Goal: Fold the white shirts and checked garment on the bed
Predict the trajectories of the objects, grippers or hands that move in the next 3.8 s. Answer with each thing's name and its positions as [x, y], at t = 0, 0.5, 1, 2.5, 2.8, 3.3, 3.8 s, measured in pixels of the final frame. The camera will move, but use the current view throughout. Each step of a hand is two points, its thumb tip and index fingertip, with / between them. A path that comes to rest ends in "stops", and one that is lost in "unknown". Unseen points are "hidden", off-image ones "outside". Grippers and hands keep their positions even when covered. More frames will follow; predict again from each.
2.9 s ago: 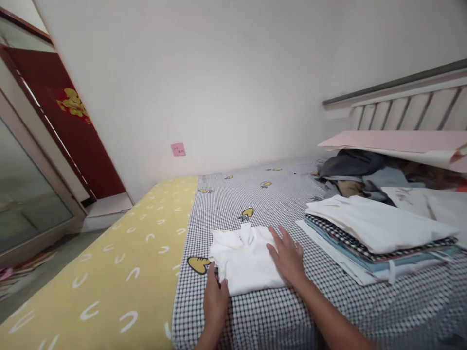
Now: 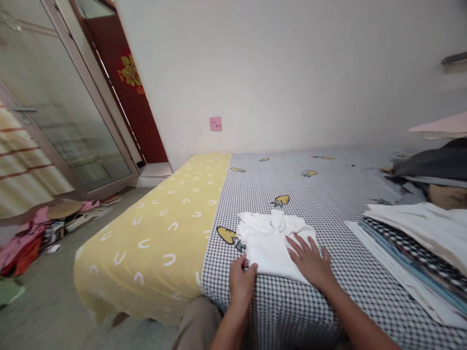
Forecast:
left hand: [254, 263]/[245, 253] [266, 271]/[261, 258] [249, 259]/[252, 272] unknown

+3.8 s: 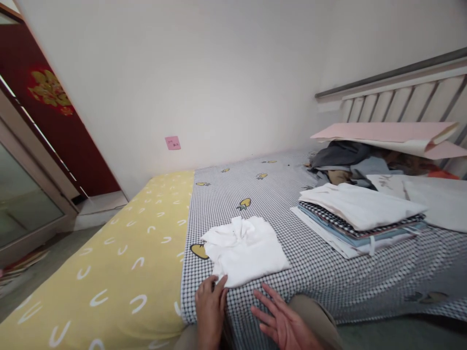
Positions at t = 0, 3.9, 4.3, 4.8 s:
left hand: [220, 287]/[225, 276] [211, 298]/[206, 282] [208, 265]/[204, 248] [210, 271]/[205, 254]
right hand: [271, 295]/[262, 283] [263, 287]/[265, 266] [255, 250]/[258, 233] [258, 255]/[259, 239]

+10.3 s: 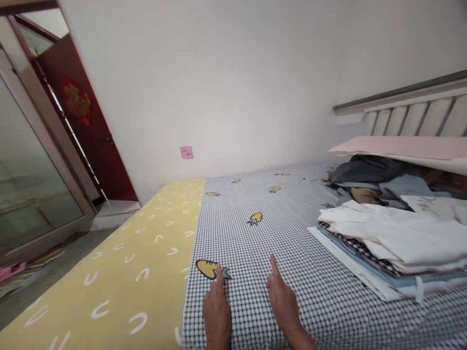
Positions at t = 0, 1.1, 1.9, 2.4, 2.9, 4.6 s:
white shirt with ruffled collar and ties: [389, 231] [389, 231] [389, 231] [389, 231] [389, 231] [377, 226]
left hand: [214, 293]/[217, 269] [209, 290]/[205, 262] [210, 295]/[207, 268] [211, 297]/[210, 276] [212, 295]/[210, 277] unknown
right hand: [271, 278]/[271, 258] [273, 284]/[272, 259] [273, 283]/[274, 260] [274, 285]/[275, 263] [274, 285]/[275, 264] [388, 220]/[384, 222]

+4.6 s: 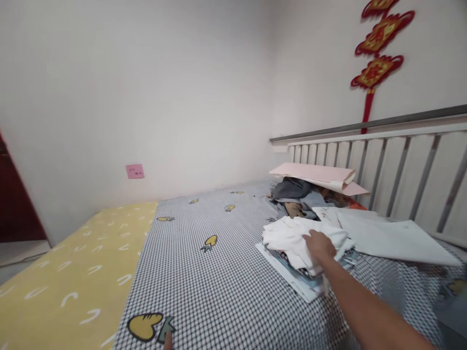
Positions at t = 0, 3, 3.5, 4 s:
white shirt with ruffled collar and ties: [301, 239] [94, 297] stops
plain white folded shirt: hidden [306, 236] [305, 237] [195, 269]
right hand: [306, 233]/[304, 235] [260, 287]/[254, 281] [312, 244]/[310, 245] [226, 255]/[224, 256]

